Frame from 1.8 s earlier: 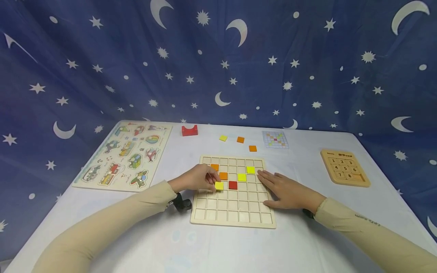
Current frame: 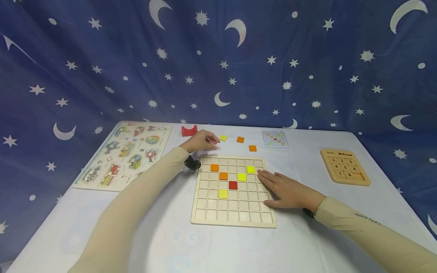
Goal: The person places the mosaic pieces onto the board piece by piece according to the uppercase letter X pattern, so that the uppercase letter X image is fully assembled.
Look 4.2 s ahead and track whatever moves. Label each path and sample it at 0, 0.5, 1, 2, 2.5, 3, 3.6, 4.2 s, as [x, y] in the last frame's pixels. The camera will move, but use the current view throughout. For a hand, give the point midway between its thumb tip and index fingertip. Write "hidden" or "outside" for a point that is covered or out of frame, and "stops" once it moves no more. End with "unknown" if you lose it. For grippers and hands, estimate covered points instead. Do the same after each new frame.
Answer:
yellow square tile: [223, 138] [223, 138] [223, 139] [222, 144] [217, 167] [214, 196] [213, 203] [213, 203]
left hand: [217, 146] [217, 136] [223, 140] [220, 146] [215, 169] [213, 199] [212, 205] [211, 205]

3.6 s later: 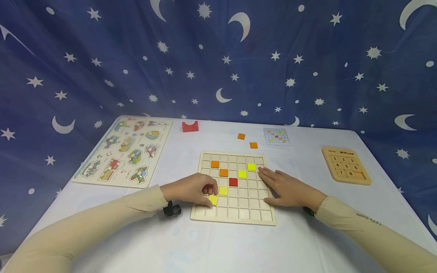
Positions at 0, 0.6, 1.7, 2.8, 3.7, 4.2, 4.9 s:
orange square tile: [241, 136] [241, 136] [241, 136] [241, 137] [238, 142] [238, 142] [243, 169]
left hand: [213, 202] [211, 202] [215, 182] [241, 135] [237, 143] [237, 143] [241, 171]

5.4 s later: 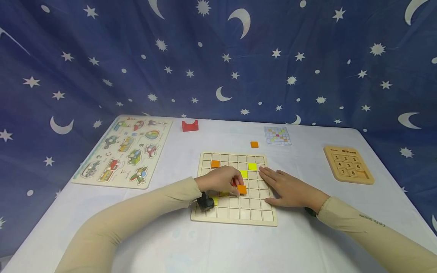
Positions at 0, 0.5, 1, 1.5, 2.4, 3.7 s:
orange square tile: [255, 144] [255, 144] [255, 144] [255, 144] [255, 144] [251, 186]
left hand: [239, 191] [240, 192] [241, 184] [248, 148] [252, 145] [247, 188]

